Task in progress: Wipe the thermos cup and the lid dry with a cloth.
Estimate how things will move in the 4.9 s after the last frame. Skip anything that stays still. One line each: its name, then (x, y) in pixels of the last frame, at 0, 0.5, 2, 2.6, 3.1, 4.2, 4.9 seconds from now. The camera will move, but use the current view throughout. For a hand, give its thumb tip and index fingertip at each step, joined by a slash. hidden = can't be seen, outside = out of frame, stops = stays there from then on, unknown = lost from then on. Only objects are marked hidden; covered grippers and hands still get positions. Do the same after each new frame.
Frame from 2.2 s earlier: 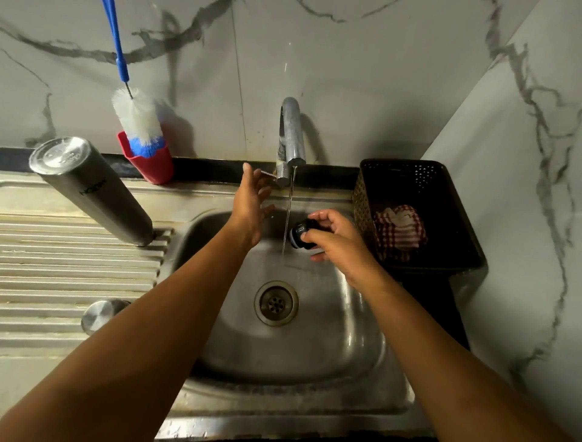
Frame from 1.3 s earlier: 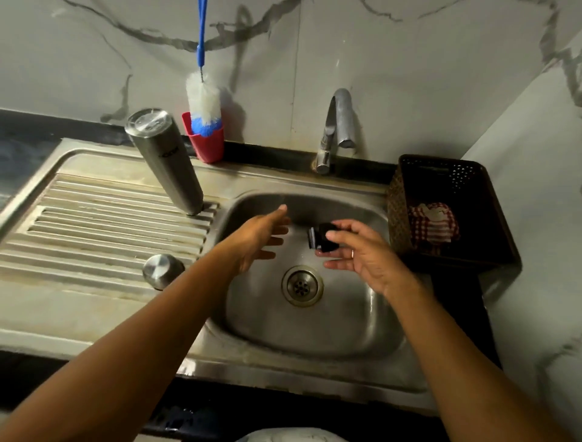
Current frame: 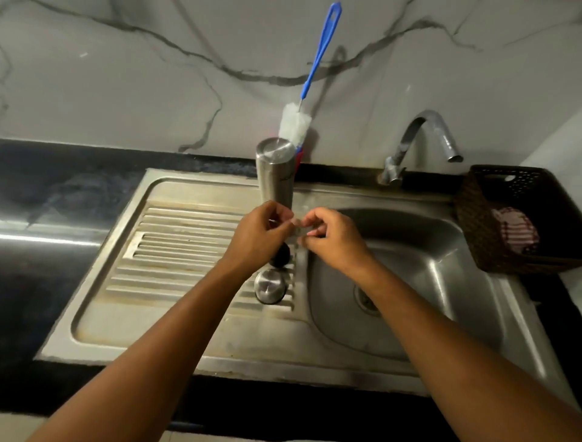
stainless steel thermos: (276, 180) (276, 180) (276, 180) (276, 180) (276, 180) (278, 189) (337, 183)
red and white checkered cloth: (516, 230) (516, 230) (581, 154) (402, 240) (358, 262) (368, 209) (380, 200)
left hand: (294, 221)/(290, 220) (383, 269)/(390, 257) outside/(581, 148) (392, 232)/(386, 225) (393, 234)/(374, 249) (291, 168)/(261, 134) (356, 170)/(339, 176)
right hand: (300, 240)/(303, 227) (420, 274)/(425, 265) outside/(578, 141) (449, 188)/(447, 211) (430, 204)/(398, 220) (377, 189)/(361, 182) (388, 153)/(397, 156)

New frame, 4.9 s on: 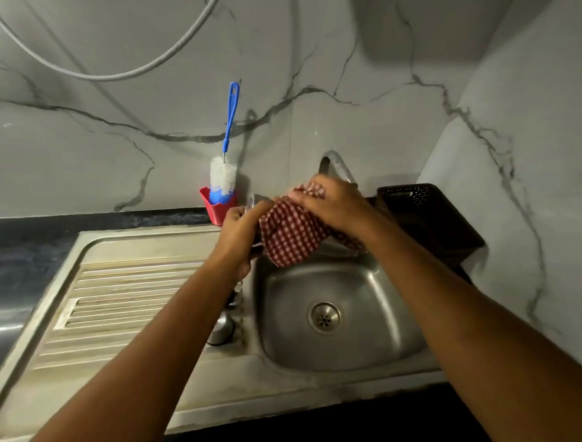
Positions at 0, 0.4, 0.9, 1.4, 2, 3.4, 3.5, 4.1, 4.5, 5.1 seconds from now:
stainless steel thermos: (264, 219) (312, 269) (319, 282) (328, 279) (320, 258) (311, 270) (323, 268) (321, 263) (320, 263) (326, 263)
red and white checkered cloth: (296, 228) (311, 274) (342, 279) (326, 296) (347, 271) (334, 280) (339, 259) (339, 264) (339, 257) (339, 258)
left hand: (270, 207)/(262, 213) (297, 244)/(287, 256) (299, 264)/(283, 275) (303, 277)/(321, 277) (312, 273)/(319, 276) (316, 258)/(330, 267) (330, 259)/(339, 266) (321, 243)/(332, 252) (316, 248)/(339, 258) (329, 245)/(348, 255)
right hand: (290, 190)/(302, 191) (310, 242)/(308, 244) (343, 256)/(341, 258) (326, 268)/(329, 275) (353, 252)/(350, 234) (330, 252)/(322, 228) (340, 221)/(334, 204) (337, 225)/(336, 205) (340, 220)/(336, 202) (338, 214)/(331, 200)

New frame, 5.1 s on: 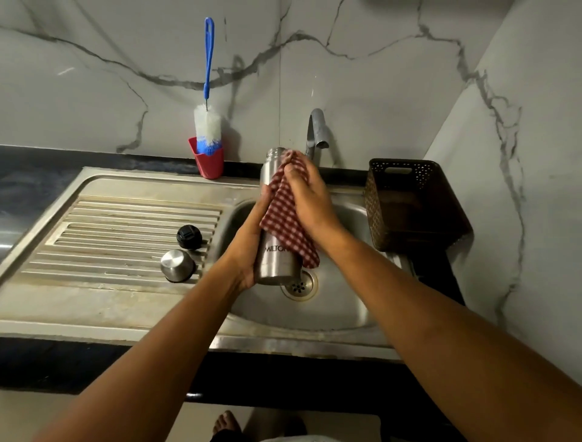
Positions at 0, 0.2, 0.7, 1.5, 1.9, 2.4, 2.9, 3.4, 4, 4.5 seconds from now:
stainless steel thermos: (278, 219) (278, 225) (281, 227) (280, 233) (266, 231) (271, 228) (266, 227) (276, 236) (281, 243) (287, 245)
red and white checkered cloth: (287, 214) (315, 196) (300, 204) (339, 189) (344, 161) (316, 221) (298, 200) (326, 225) (334, 201) (297, 210)
left hand: (272, 196)/(296, 212) (282, 199)/(311, 219) (301, 217)/(294, 202) (290, 205)/(327, 225) (283, 221)/(284, 218) (295, 243)/(286, 197) (282, 244)/(268, 199) (286, 253)/(278, 202) (297, 262)/(278, 207) (308, 252)/(282, 216)
right hand: (286, 166)/(290, 154) (316, 143)/(294, 174) (298, 142)/(306, 160) (319, 150)/(302, 167) (348, 111)/(340, 123) (274, 180)/(295, 187) (274, 184)/(290, 172) (295, 193)/(307, 208) (336, 191)/(313, 194) (286, 188)/(321, 182)

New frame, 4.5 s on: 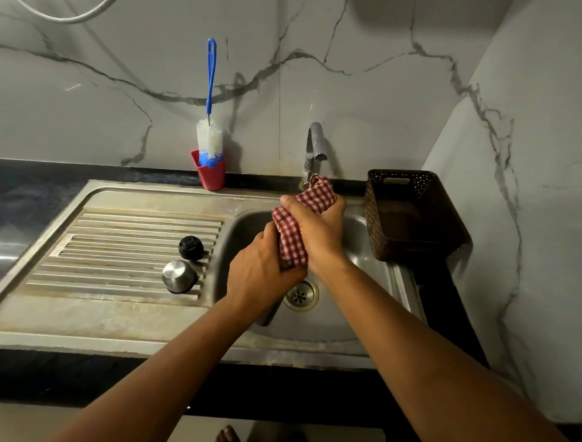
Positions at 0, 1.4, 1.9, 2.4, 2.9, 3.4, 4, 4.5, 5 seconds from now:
stainless steel thermos: (286, 255) (297, 246) (287, 241) (265, 244) (238, 218) (234, 209) (228, 215) (223, 215) (230, 217)
red and white checkered cloth: (296, 221) (310, 196) (334, 177) (257, 226) (233, 223) (228, 230) (216, 225) (211, 234) (220, 229)
left hand: (307, 262)/(282, 227) (320, 260)/(294, 216) (298, 234)/(314, 240) (252, 220)/(269, 225) (228, 203)/(244, 212) (214, 176)/(243, 196) (212, 182)/(238, 204) (209, 175)/(233, 198) (214, 184)/(234, 209)
right hand: (285, 200)/(319, 193) (301, 181)/(319, 168) (337, 152)/(316, 156) (243, 206)/(254, 182) (223, 206)/(255, 176) (225, 207)/(246, 192) (206, 197)/(243, 178) (208, 204)/(236, 193) (220, 200)/(241, 203)

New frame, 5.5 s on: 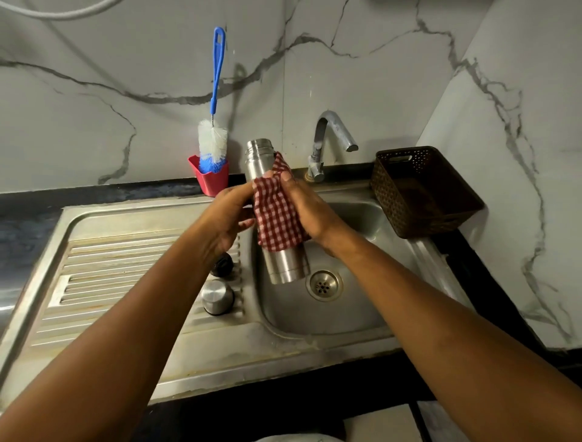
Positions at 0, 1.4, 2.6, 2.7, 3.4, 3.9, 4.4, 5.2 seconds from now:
stainless steel thermos: (275, 213) (260, 178) (204, 208) stops
black thermos stopper lid: (222, 265) (222, 265) (222, 265) (222, 265) (285, 221) hidden hidden hidden
red and white checkered cloth: (277, 208) (305, 245) (294, 241) (295, 241) (337, 206) (353, 235) (357, 234) (357, 264)
left hand: (270, 181)/(270, 190) (266, 172)/(246, 156) (213, 221)/(180, 218) (232, 246)/(198, 249) (278, 197)/(284, 216) (330, 205)/(349, 222) (342, 193)/(345, 193) (332, 212)/(348, 215)
right hand: (280, 173)/(274, 180) (304, 219)/(302, 230) (298, 219)/(295, 226) (298, 219)/(294, 226) (359, 183)/(331, 189) (352, 228)/(348, 202) (354, 188)/(340, 195) (340, 204)/(333, 216)

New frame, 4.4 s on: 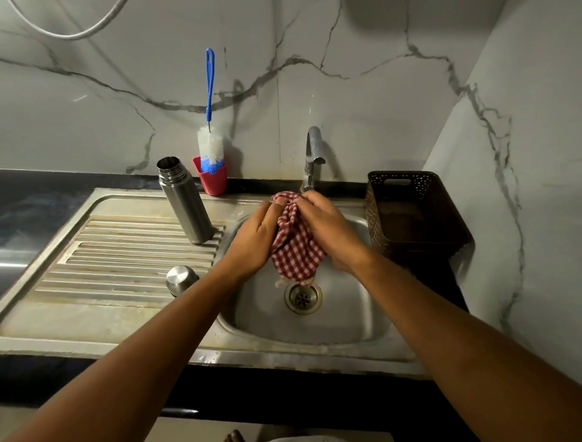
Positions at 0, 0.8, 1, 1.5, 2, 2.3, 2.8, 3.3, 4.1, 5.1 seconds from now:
red and white checkered cloth: (295, 240) (293, 270) (279, 248) (296, 267) (298, 258) (293, 244) (297, 258) (301, 261) (304, 261) (304, 238)
left hand: (280, 197)/(291, 199) (270, 215)/(286, 220) (271, 211)/(291, 235) (285, 217)/(291, 222) (285, 216)/(290, 217) (275, 210)/(280, 219) (274, 213)/(279, 214) (283, 210)/(286, 210) (288, 223)/(289, 211) (261, 212)/(288, 236)
right hand: (294, 195)/(286, 201) (283, 209)/(279, 220) (276, 222)/(276, 218) (293, 209)/(285, 216) (290, 213)/(286, 211) (288, 216)/(289, 207) (289, 213)/(289, 209) (299, 197)/(288, 203) (300, 202)/(288, 213) (309, 193)/(305, 195)

